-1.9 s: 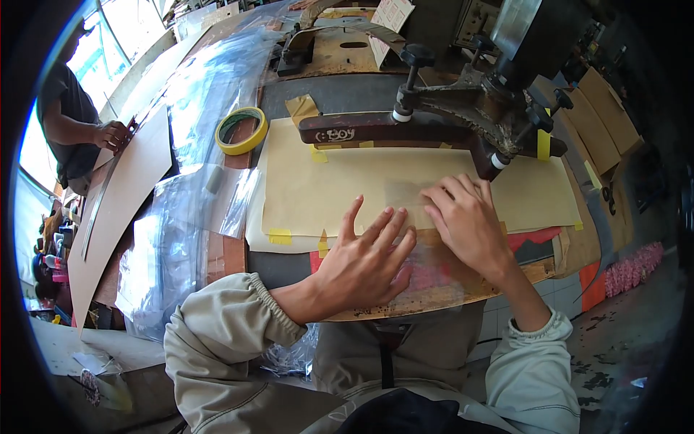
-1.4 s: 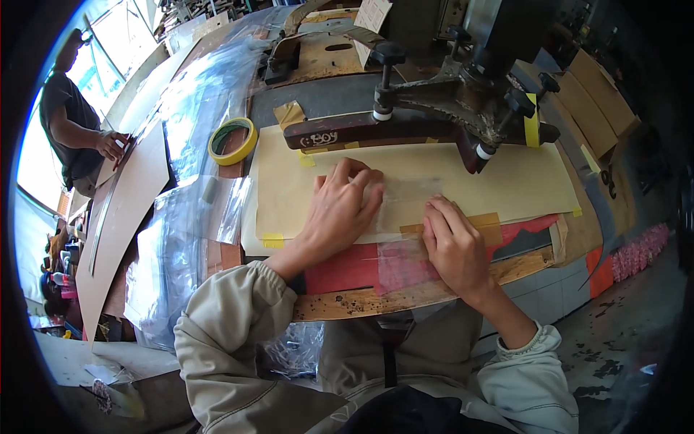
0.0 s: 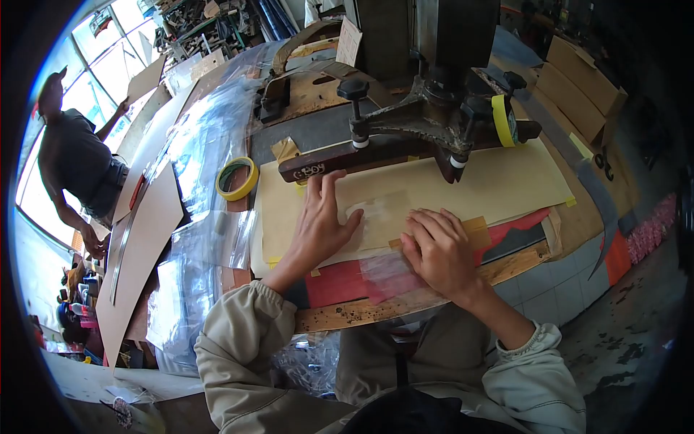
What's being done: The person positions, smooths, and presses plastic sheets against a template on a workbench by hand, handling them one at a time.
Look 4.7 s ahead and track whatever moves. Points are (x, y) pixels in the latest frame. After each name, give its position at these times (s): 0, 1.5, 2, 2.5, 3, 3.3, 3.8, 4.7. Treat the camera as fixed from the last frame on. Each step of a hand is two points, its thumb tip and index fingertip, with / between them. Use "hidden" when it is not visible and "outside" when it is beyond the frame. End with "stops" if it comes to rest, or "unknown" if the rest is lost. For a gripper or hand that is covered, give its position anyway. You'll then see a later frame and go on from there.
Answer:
left hand: (353, 209)/(344, 175) (376, 231)/(371, 200) (370, 229)/(368, 199) (364, 229)/(368, 200) (362, 229)/(367, 200) (361, 229)/(367, 200) (362, 229)/(367, 200) (369, 234)/(377, 211)
right hand: (404, 238)/(412, 223) (390, 211)/(399, 193) (393, 207)/(398, 189) (386, 207)/(395, 188) (384, 209)/(395, 186) (383, 210)/(395, 186) (383, 211)/(395, 186) (386, 223)/(391, 208)

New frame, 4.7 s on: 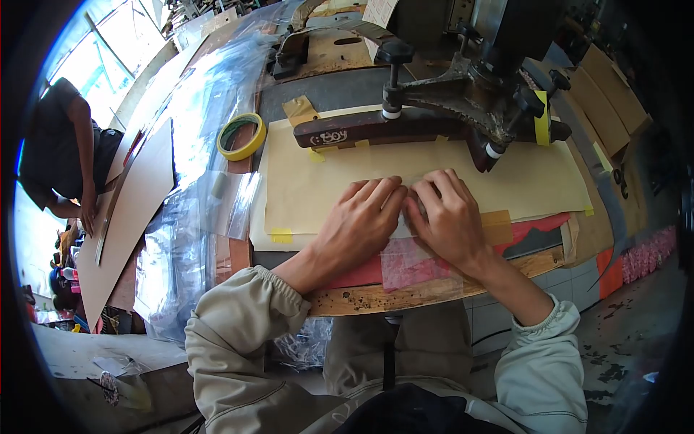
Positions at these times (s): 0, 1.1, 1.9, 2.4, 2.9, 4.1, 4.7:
clear plastic sheet: (412, 231) (413, 230) (413, 231) (414, 230) (413, 231) (415, 248) (421, 264)
left hand: (389, 214)/(401, 189) (389, 214)/(399, 194) (383, 231)/(399, 192) (384, 230)/(400, 194) (393, 207)/(398, 177) (401, 278)/(398, 225) (407, 282)/(392, 230)
right hand: (409, 204)/(417, 188) (409, 205)/(418, 200) (409, 206)/(419, 200) (410, 205)/(419, 199) (411, 203)/(417, 176) (411, 289)/(420, 224) (449, 252)/(448, 226)

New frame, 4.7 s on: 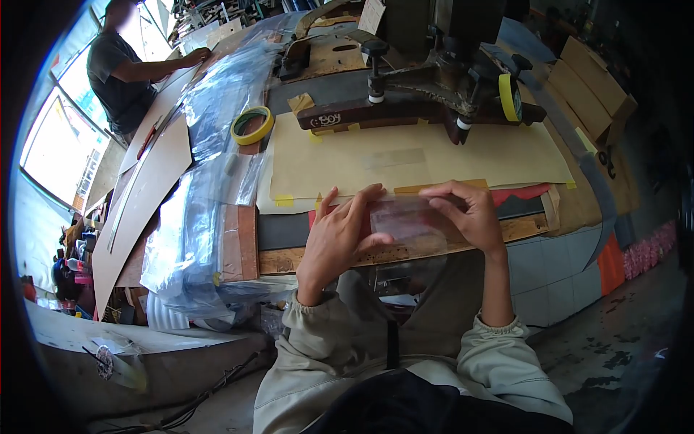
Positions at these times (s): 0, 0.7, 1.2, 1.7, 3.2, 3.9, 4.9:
clear plastic sheet: (403, 217) (427, 238) (420, 230) (417, 234) (411, 240) (413, 220) (410, 207)
left hand: (392, 234)/(377, 188) (410, 257)/(375, 218) (408, 263)/(391, 238) (406, 262)/(397, 248) (406, 287)/(408, 278) (404, 271)/(402, 260) (398, 251)/(399, 240)
right hand: (428, 207)/(425, 185) (435, 131)/(450, 114) (392, 208)/(408, 172) (391, 193)/(406, 170) (389, 194)/(357, 191) (380, 204)/(389, 164) (380, 180)/(390, 149)

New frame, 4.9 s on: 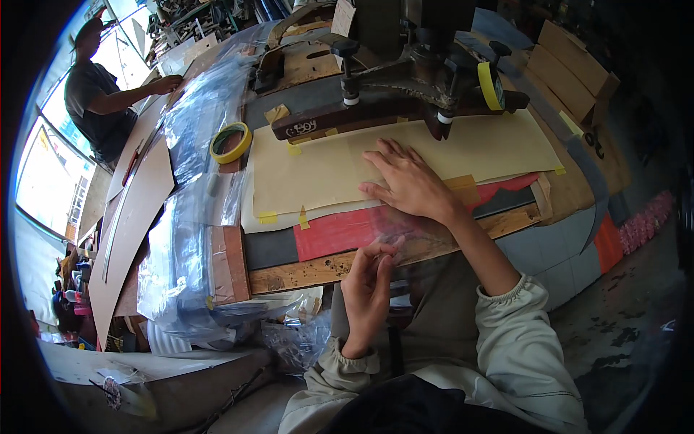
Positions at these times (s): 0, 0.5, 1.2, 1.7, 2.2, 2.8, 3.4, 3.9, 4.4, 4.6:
right hand: (363, 187)/(370, 154) (357, 187)/(367, 156) (355, 185)/(366, 151) (356, 180)/(372, 150) (356, 177)/(371, 148) (361, 174)/(374, 145) (362, 174)/(374, 146) (362, 173)/(373, 146) (388, 220)/(391, 192) (391, 216)/(396, 199)

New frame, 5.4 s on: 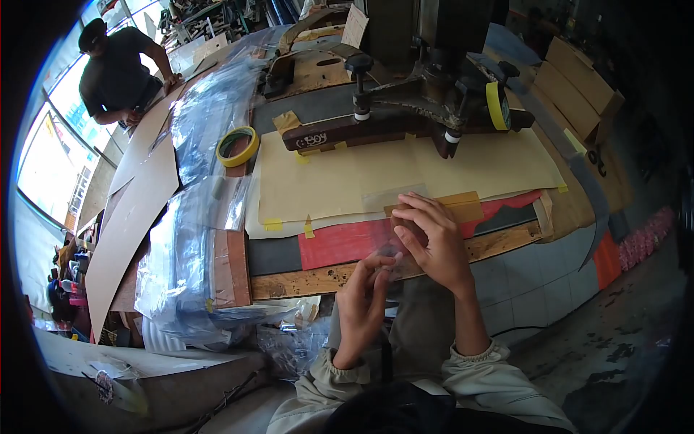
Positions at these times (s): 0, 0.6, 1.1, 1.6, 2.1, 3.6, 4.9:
clear plastic sheet: (397, 231) (397, 231) (397, 232) (399, 232) (408, 266) (401, 286) (395, 222)
left hand: (383, 273)/(384, 262) (383, 273)/(384, 262) (383, 271)/(384, 259) (383, 272)/(389, 260) (385, 305)/(396, 291) (379, 341)/(393, 325) (387, 272)/(389, 254)
right hand: (397, 228)/(401, 214) (397, 228)/(401, 214) (397, 228)/(401, 215) (406, 226)/(403, 213) (431, 211)/(421, 211) (398, 219)/(390, 210) (398, 182)/(395, 176)

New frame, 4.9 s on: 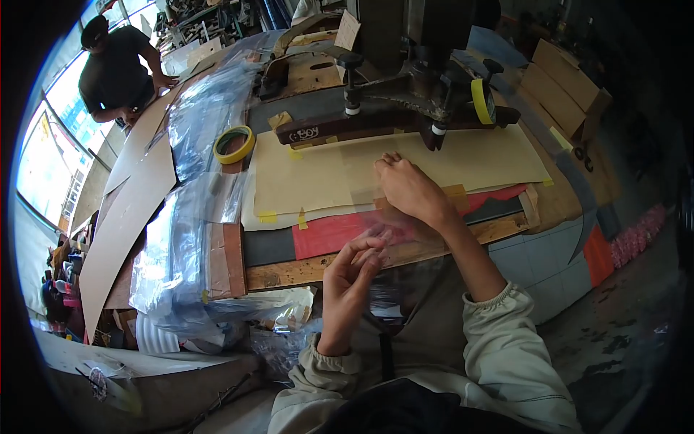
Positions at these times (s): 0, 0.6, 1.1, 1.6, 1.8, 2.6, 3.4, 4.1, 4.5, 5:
left hand: (378, 257)/(380, 240) (373, 251)/(372, 231) (369, 249)/(371, 225) (375, 253)/(367, 220) (373, 252)/(369, 223) (373, 253)/(369, 221) (375, 254)/(371, 224) stops
right hand: (388, 176)/(385, 171) (385, 165)/(382, 156) (371, 176)/(377, 164) (374, 174)/(376, 159) (369, 175)/(377, 159) (369, 173)/(377, 157) stops

